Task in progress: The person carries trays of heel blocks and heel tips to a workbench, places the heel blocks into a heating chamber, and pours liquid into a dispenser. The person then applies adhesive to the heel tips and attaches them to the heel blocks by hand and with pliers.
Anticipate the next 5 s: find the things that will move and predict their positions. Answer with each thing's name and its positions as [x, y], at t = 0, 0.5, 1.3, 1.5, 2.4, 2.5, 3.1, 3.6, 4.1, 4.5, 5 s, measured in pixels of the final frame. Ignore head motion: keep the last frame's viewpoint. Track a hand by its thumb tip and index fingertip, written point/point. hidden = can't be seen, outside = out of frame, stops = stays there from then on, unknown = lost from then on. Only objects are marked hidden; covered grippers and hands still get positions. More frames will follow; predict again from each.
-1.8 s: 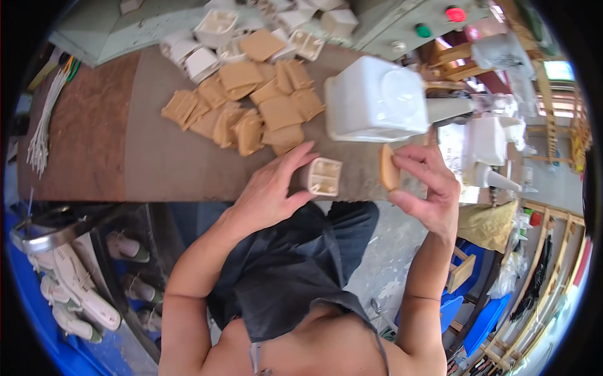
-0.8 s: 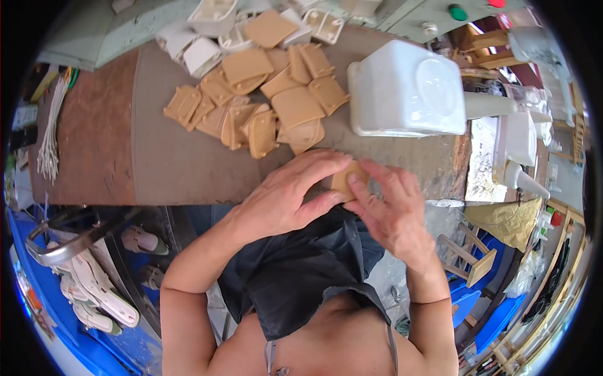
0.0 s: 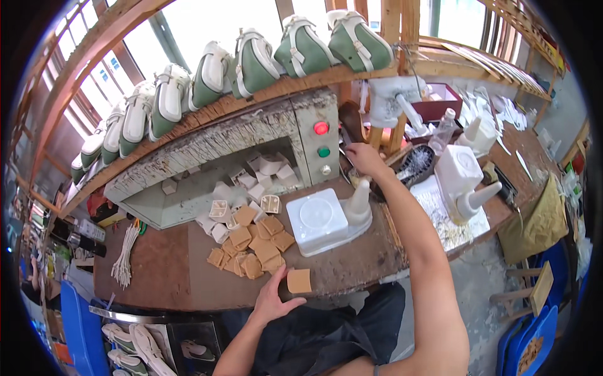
metal pliers: [347, 167] [349, 150] [390, 309] [328, 278] [384, 227] [387, 243] stops
white heel block: [298, 284] [299, 284] [309, 276] [307, 278] [319, 318] [318, 314] [340, 353] [331, 364] [316, 358] [305, 372] [277, 372]
tan heel tip: [300, 280] [301, 280] [310, 273] [307, 275] [313, 307] [319, 315] [341, 369] outside [319, 375] outside outside
left hand: [304, 301]/[283, 265] [305, 301]/[284, 262] [312, 288]/[291, 254] [309, 290]/[288, 257] [317, 331]/[304, 288] [320, 334]/[299, 291] [325, 362]/[322, 340] [319, 369]/[315, 347] outside/[307, 340] outside/[295, 358] outside/[273, 350]
right hand: [347, 152]/[347, 151] [337, 127]/[337, 126] [374, 325]/[384, 296] [337, 302]/[336, 271] [378, 251]/[390, 231] [350, 295]/[345, 275] outside/[333, 340] outside/[328, 351] outside/[321, 349] outside/[306, 366] outside/[282, 365]

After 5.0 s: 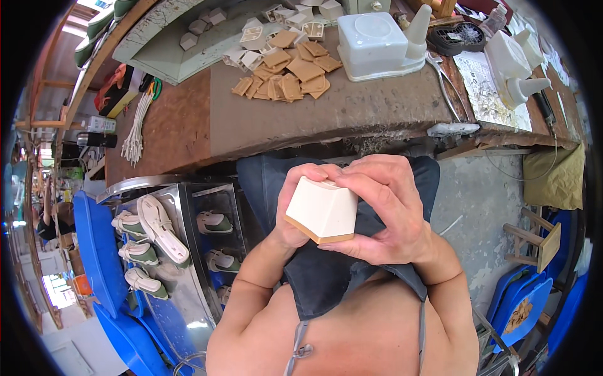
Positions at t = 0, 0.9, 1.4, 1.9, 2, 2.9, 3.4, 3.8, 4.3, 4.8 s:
white heel block: [322, 209] [313, 148] [240, 120] [190, 109] [184, 109] stops
tan heel tip: [318, 236] [314, 166] [238, 125] [186, 102] [179, 105] stops
white heel block: [252, 37] [252, 37] [252, 37] [252, 37] [252, 37] [301, 127] [347, 117] [349, 115] [347, 118] [342, 115]
tan heel tip: [316, 86] [316, 86] [309, 73] [333, 91] [340, 97] [374, 24] [376, 31] [388, 35] [410, 55] [352, 108]
left hand: [320, 229]/[319, 173] [319, 176]/[293, 126] [253, 133]/[218, 103] [192, 97]/[174, 102] [242, 56]/[221, 50] [320, 144]/[305, 114] [347, 139]/[338, 101] [348, 134]/[338, 98] [343, 136]/[335, 102] [346, 133]/[336, 93]
right hand: [326, 241]/[343, 177] [333, 177]/[319, 121] [309, 82]/[318, 68] [332, 79]/[334, 72] [354, 102]/[352, 92] [389, 40]/[387, 21] [390, 46]/[385, 28] [399, 50]/[395, 30] [420, 70]/[418, 48] [367, 126]/[356, 100]

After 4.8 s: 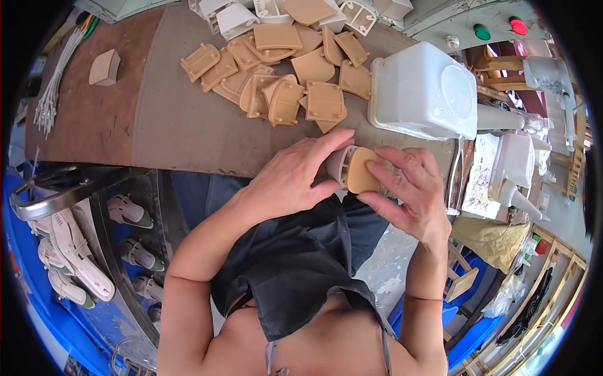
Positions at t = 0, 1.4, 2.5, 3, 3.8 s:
metal pliers: [456, 169] [434, 227] [424, 160] stops
white heel block: [341, 166] [345, 160] [379, 293] [363, 349] [90, 121]
tan heel tip: [364, 171] [362, 167] [405, 342] outside hidden
left hand: [334, 187]/[348, 132] [337, 176]/[336, 116] [353, 288]/[405, 274] [332, 342]/[371, 338] [115, 85]/[98, 88]
right hand: [369, 198]/[375, 165] [404, 246]/[420, 214] [378, 290]/[389, 215] [339, 350]/[383, 332] [325, 95]/[340, 86]

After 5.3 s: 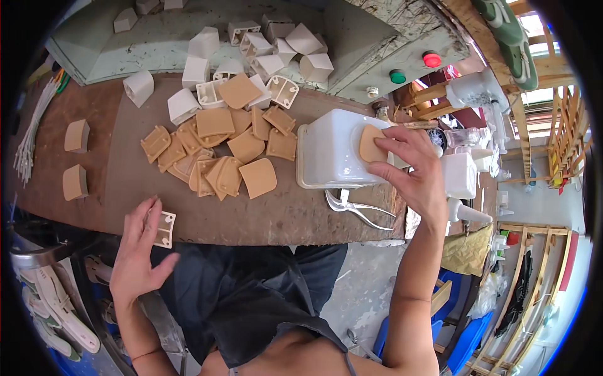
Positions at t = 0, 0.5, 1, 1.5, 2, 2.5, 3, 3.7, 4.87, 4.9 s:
metal pliers: [354, 208] [354, 208] [354, 208] [354, 208] [354, 208] [354, 208] [336, 225] [333, 208] [339, 208] [339, 208]
white heel block: [162, 229] [288, 225] [286, 226] [289, 225] [277, 232] [286, 227] [283, 220] [287, 238] outside outside
tan heel tip: [372, 144] [379, 151] [395, 165] [308, 229] [292, 228] [293, 225] [290, 219] [292, 223] outside outside
left hand: [168, 251]/[162, 207] [283, 244]/[283, 204] [275, 244]/[276, 199] [279, 240]/[284, 192] [279, 245]/[291, 207] [278, 238]/[282, 203] [278, 234]/[271, 188] [281, 245]/[263, 191] [278, 368]/[290, 361] [276, 369]/[287, 361]
right hand: [372, 168]/[381, 142] [377, 174]/[390, 148] [391, 188]/[404, 160] [314, 257]/[317, 219] [303, 249]/[298, 221] [314, 247]/[341, 195] [327, 255]/[345, 227] [346, 228]/[350, 197] outside outside

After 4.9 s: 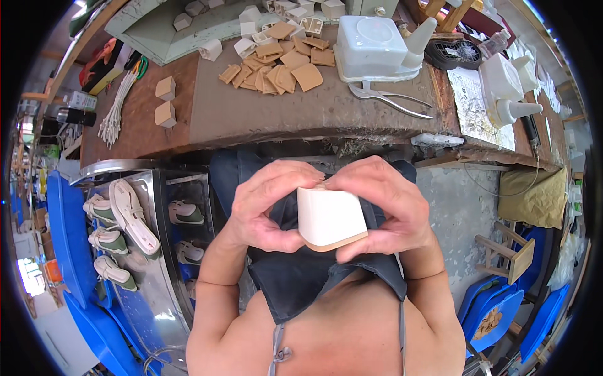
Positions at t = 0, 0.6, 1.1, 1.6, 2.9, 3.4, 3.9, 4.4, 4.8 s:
white heel block: [331, 215] [276, 135] [203, 108] [196, 104] stops
tan heel tip: [335, 244] [276, 153] [199, 101] [192, 98] stops
white heel block: [210, 50] [210, 50] [210, 50] [207, 43] [321, 109] [324, 107] [322, 107] [315, 111] [312, 109]
tan heel tip: [307, 77] [307, 77] [311, 78] [325, 102] [378, 30] [386, 35] [385, 65] [322, 99] [321, 101]
left hand: [316, 221]/[316, 174] [281, 168]/[266, 125] [216, 118]/[198, 99] [210, 50]/[200, 38] [325, 130]/[314, 94] [321, 130]/[315, 93] [319, 127]/[311, 91] [322, 130]/[317, 88] [326, 121]/[323, 94]
right hand: [334, 252]/[337, 181] [295, 178]/[295, 127] [310, 91]/[320, 73] [338, 122]/[340, 105] [388, 47]/[388, 29] [396, 51]/[398, 33] [398, 87]/[394, 60] [341, 121]/[333, 97] [340, 124]/[331, 100]

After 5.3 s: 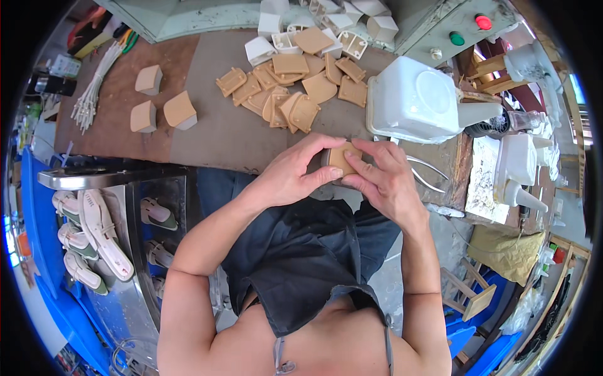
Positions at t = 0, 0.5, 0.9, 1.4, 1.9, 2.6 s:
metal pliers: [416, 164] [401, 163] [373, 161] [365, 169] [380, 155] [421, 221]
white heel block: [329, 162] [336, 158] [333, 159] [328, 160] [336, 198] [362, 299]
tan heel tip: [343, 159] [342, 155] [338, 154] [338, 156] [339, 178] [358, 318]
left hand: [340, 174]/[340, 142] [334, 179]/[336, 137] [331, 174]/[333, 134] [329, 176]/[316, 120] [335, 208]/[317, 147] [329, 300]/[357, 282]
right hand: [350, 182]/[349, 155] [397, 198]/[414, 159] [363, 190]/[376, 158] [364, 203]/[375, 165] [392, 173]/[391, 143] [347, 323]/[380, 283]

